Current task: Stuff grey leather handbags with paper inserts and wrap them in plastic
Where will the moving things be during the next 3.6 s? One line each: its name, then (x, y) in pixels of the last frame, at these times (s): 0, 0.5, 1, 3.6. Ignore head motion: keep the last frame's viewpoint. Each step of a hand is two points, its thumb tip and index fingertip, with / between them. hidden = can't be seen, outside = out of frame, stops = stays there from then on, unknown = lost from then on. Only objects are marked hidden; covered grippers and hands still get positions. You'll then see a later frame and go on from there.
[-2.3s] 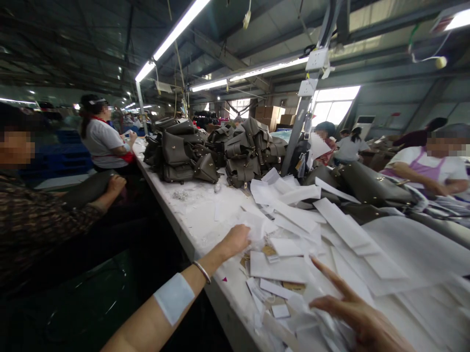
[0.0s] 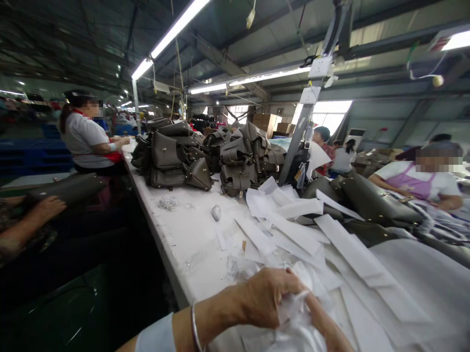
crumpled clear plastic wrap: (295, 319) (324, 323) (351, 326) hidden
left hand: (290, 315)/(291, 306) (284, 271)/(299, 248) (263, 228)/(264, 226) unknown

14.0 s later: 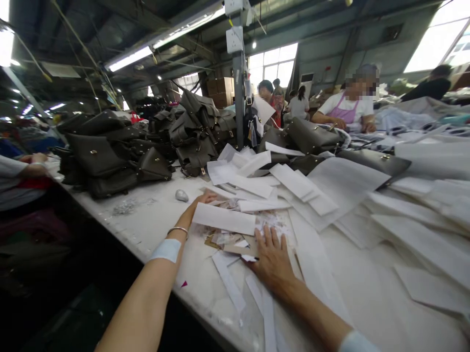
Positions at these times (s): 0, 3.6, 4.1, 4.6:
grey leather handbag with gold clasp: hidden outside outside (349, 338)
left hand: (215, 193)/(215, 196) (303, 342)/(303, 315) (264, 295)/(263, 287) outside/(335, 296)
right hand: (244, 256)/(257, 231) outside outside outside/(384, 326)

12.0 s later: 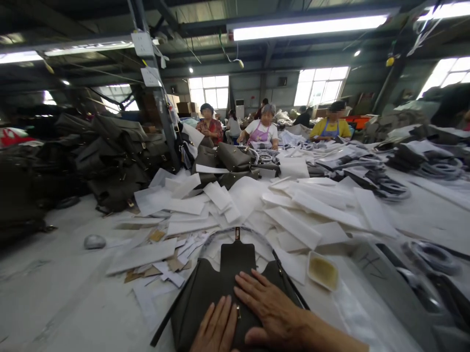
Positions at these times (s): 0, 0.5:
right hand: (251, 350)/(233, 291) (252, 217)/(251, 215)

